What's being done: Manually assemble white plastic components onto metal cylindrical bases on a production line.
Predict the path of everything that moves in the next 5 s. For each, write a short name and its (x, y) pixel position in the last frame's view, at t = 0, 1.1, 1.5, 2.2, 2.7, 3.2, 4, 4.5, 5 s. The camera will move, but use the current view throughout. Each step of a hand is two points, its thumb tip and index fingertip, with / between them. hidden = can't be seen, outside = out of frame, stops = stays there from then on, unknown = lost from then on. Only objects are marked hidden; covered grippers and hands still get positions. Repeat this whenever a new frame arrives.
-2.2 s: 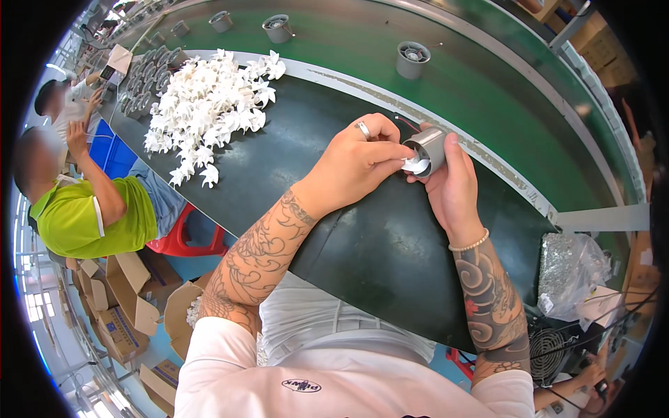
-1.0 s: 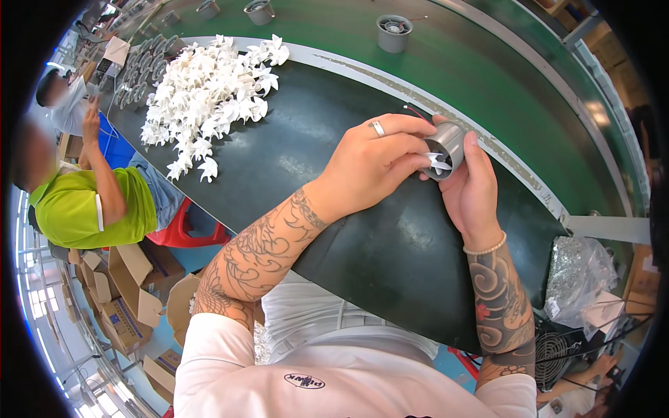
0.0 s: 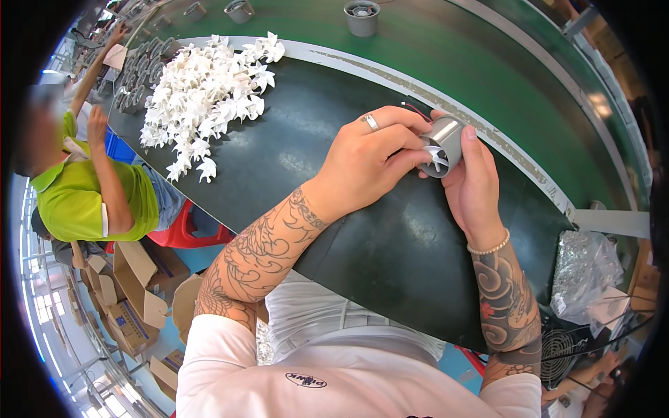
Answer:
gray cylindrical motor housing: hidden (446, 147) (447, 146) (444, 149) (443, 150) (456, 98) (394, 25) stops
left hand: (424, 154)/(416, 148) (430, 155)/(428, 143) (428, 160)/(431, 150) (425, 160)/(413, 155) (433, 158)/(405, 152) (431, 133)/(412, 115) (456, 170)/(461, 158) (457, 190)/(460, 180) (413, 162)/(416, 158)

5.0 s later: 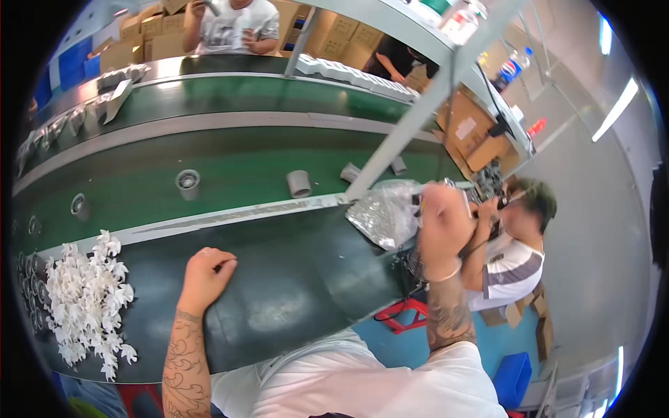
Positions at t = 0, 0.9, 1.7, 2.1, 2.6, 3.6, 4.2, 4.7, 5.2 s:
gray cylindrical motor housing: (299, 184) (299, 184) (245, 215) (231, 231) (230, 243) (225, 256) (237, 209) (236, 209) (211, 201)
white plastic fan impeller: hidden hidden (160, 322) (233, 241) (236, 247) (237, 253) hidden hidden hidden
handful of white plastic impellers: (113, 293) (113, 293) (113, 293) (113, 293) (113, 293) (113, 293) (105, 289) (178, 299) (174, 316)
left hand: (233, 263)/(233, 259) (219, 275)/(218, 270) (166, 319)/(155, 316) (231, 246)/(228, 242) (235, 252)/(229, 246) (234, 252)/(221, 264) (126, 272)/(103, 261) (179, 275)/(163, 274) (133, 235)/(125, 231)
right hand: (429, 194)/(427, 189) (302, 179)/(309, 152) (243, 203)/(249, 198) (241, 202)/(218, 210) (234, 211)/(214, 225) (232, 218)/(215, 228) (251, 197)/(247, 176) (253, 194)/(250, 175) (252, 194)/(253, 187)

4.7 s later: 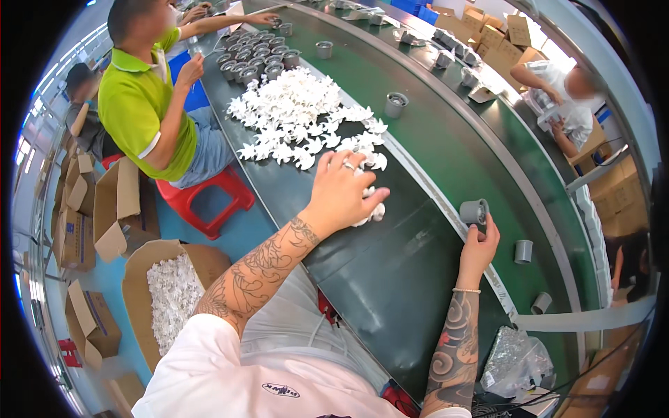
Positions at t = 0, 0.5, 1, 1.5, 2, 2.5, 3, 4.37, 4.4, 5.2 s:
gray cylindrical motor housing: (475, 213) (473, 186) stops
gray cylindrical motor housing: (523, 251) (523, 251) (523, 251) (514, 231) (480, 222) (475, 214) (469, 216) (457, 201) stops
gray cylindrical motor housing: (541, 303) (541, 303) (541, 303) (541, 303) (541, 303) (541, 303) (541, 303) hidden hidden (413, 255)
white plastic fan impeller: hidden hidden hidden hidden (452, 210) (455, 224) (446, 224) hidden hidden hidden
white plastic fan impeller: hidden hidden hidden hidden hidden hidden hidden (387, 233) (391, 237) (409, 268)
handful of white plastic impellers: (361, 201) (343, 202) stops
left hand: (381, 194)/(372, 179) (378, 138)/(374, 129) (406, 165)/(406, 154) (401, 190)/(402, 181) (454, 219)/(451, 207) (444, 223)/(453, 217) (439, 222)/(445, 216) (385, 244)/(383, 232) (386, 246)/(383, 236) (398, 269)/(404, 261)
right hand: (475, 226)/(488, 213) (476, 225)/(481, 223) (446, 203)/(457, 191) (503, 222)/(518, 220) (488, 216)/(478, 210) (474, 211)/(455, 200) (469, 210)/(450, 201) (510, 227)/(530, 217) (521, 229)/(541, 222) (435, 245)/(417, 235)

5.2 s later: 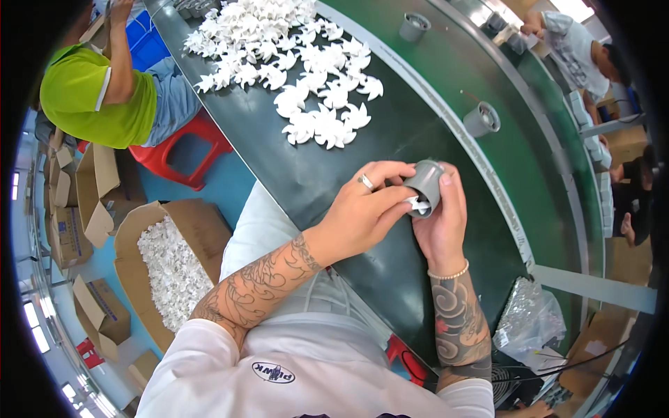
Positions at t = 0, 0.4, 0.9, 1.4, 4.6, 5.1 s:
gray cylindrical motor housing: (424, 188) (420, 187) (419, 188) (415, 191) (471, 51) (471, 51)
left hand: (404, 205)/(411, 195) (401, 199)/(404, 190) (399, 201)/(402, 192) (394, 205)/(381, 200) (137, 346)/(64, 361) (331, 198)/(335, 191)
right hand: (450, 175)/(426, 161) (447, 172)/(415, 155) stops

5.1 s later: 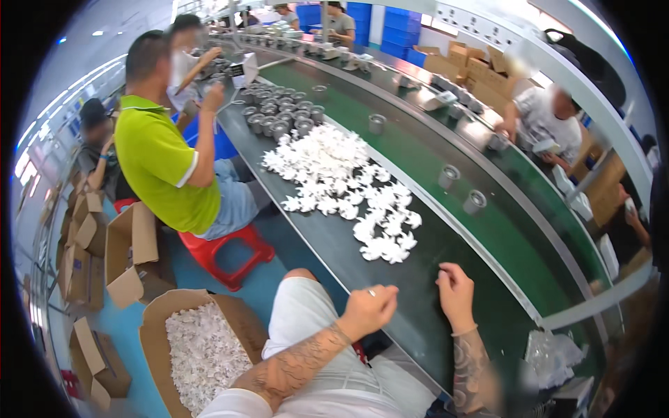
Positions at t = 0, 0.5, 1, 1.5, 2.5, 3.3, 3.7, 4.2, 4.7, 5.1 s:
left hand: (391, 295)/(395, 290) (386, 295)/(392, 292) (388, 297)/(394, 296) (383, 300)/(389, 298) (385, 294)/(390, 295) (374, 262)/(376, 249) (372, 259)/(375, 244) (371, 259)/(378, 248) (364, 255)/(371, 245) (360, 256)/(365, 249)

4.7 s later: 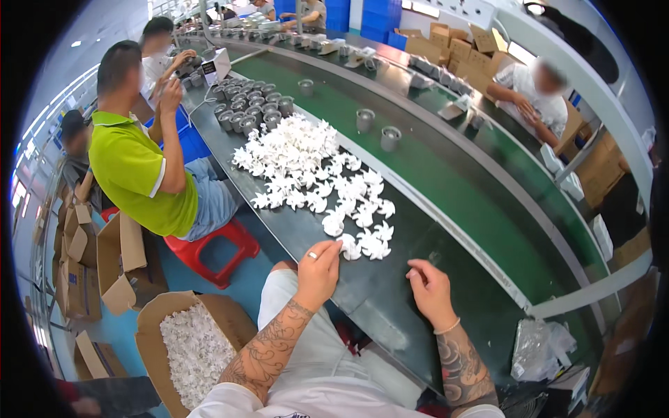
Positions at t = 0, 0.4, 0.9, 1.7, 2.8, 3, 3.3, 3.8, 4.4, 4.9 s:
gray cylindrical motor housing: hidden hidden (551, 297) (551, 297) (423, 284) stops
white plastic fan impeller: (346, 245) (343, 241) (365, 280) (379, 289) (384, 292) (390, 288) (387, 284) (387, 286) (392, 281) (400, 301)
left hand: (336, 250)/(342, 240) (331, 252)/(336, 244) (345, 278)/(356, 278) (377, 293)/(377, 278) (384, 294)/(385, 284) (386, 291)/(385, 283) (385, 287)/(383, 279) (384, 288)/(382, 278) (392, 284)/(389, 276) (394, 301)/(396, 293)
right hand: (414, 270)/(411, 262) (413, 272)/(411, 264) (410, 266)/(408, 259) (450, 253)/(455, 243) (428, 281)/(432, 265) (432, 273)/(433, 261) (429, 278)/(431, 263) (431, 277)/(430, 265) (443, 268)/(429, 265) (445, 268)/(418, 271)

